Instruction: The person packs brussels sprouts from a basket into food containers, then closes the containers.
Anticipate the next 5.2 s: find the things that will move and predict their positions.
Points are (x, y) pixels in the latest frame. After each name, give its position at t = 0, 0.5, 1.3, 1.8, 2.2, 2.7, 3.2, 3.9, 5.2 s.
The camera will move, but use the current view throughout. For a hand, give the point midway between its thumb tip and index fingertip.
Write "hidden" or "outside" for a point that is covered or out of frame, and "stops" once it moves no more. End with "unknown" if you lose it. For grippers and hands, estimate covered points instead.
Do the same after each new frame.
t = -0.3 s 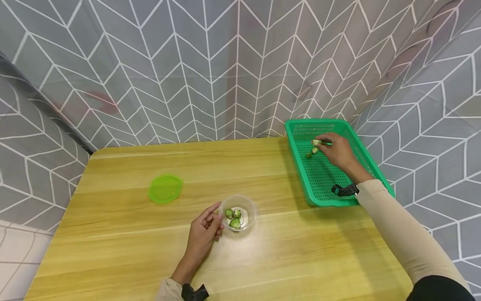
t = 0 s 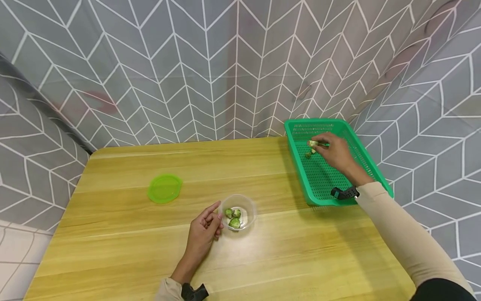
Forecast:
pale green brussels sprout: (312, 143) (304, 148) (280, 162) (263, 175) (251, 188) (241, 199) (234, 209) (229, 216) (229, 216)
right hand: (313, 143) (304, 148) (280, 164) (263, 177) (249, 190) (238, 201) (231, 212) (227, 218) (236, 206)

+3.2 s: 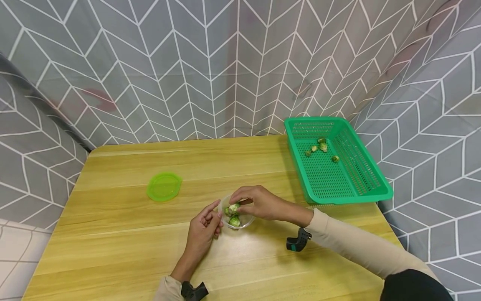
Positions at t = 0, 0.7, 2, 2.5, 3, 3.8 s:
right hand: (231, 210) (227, 217) (236, 205) (252, 193) (269, 181) (291, 164)

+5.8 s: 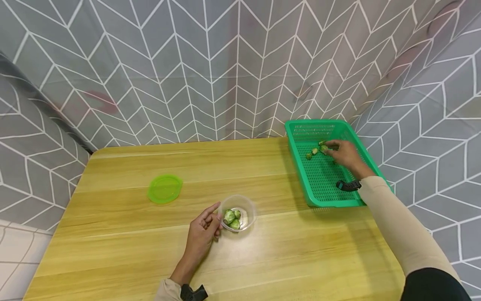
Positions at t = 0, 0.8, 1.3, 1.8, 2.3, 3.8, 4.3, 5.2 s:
round green brussels sprout: (324, 149) (324, 148) (323, 148) (322, 148) (321, 148) (322, 145) (318, 145) (308, 148)
right hand: (326, 147) (325, 147) (324, 148) (323, 148) (323, 149) (321, 145) (318, 144) (306, 148)

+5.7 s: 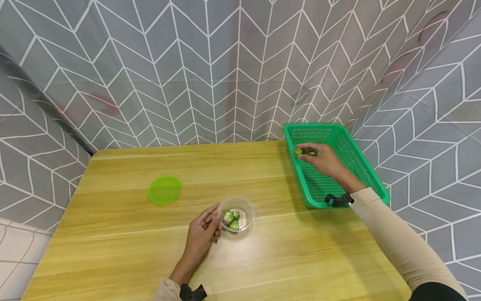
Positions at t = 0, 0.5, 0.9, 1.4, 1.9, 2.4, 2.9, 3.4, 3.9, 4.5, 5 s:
round green brussels sprout: (298, 151) (289, 156) (276, 166) (268, 174) (259, 184) (249, 198) (241, 209) (239, 216) (238, 217) (242, 215) (244, 214)
right hand: (297, 152) (288, 156) (275, 166) (266, 176) (256, 186) (245, 200) (238, 212) (235, 221) (234, 223) (235, 222) (245, 206)

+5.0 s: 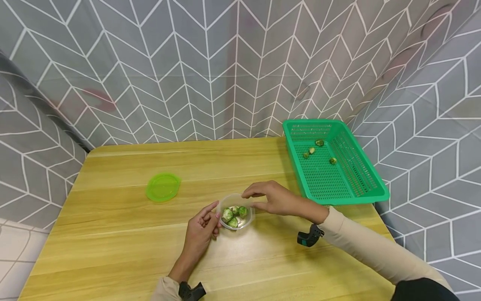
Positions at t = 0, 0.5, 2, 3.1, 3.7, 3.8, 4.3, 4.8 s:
right hand: (244, 204) (254, 195) (297, 158) (329, 151) (333, 156) (333, 157) (332, 160) (330, 160)

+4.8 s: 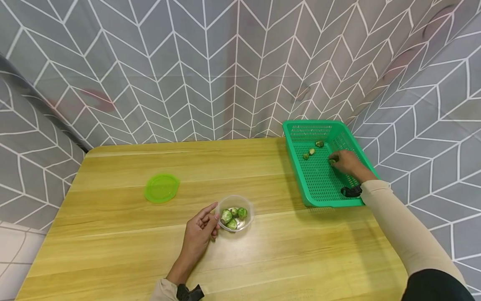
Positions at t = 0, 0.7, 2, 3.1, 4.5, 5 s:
small green brussels sprout: (332, 161) (331, 159) (318, 156) (296, 157) (264, 182) (254, 192)
right hand: (331, 161) (330, 159) (318, 156) (295, 158) (262, 183) (252, 193)

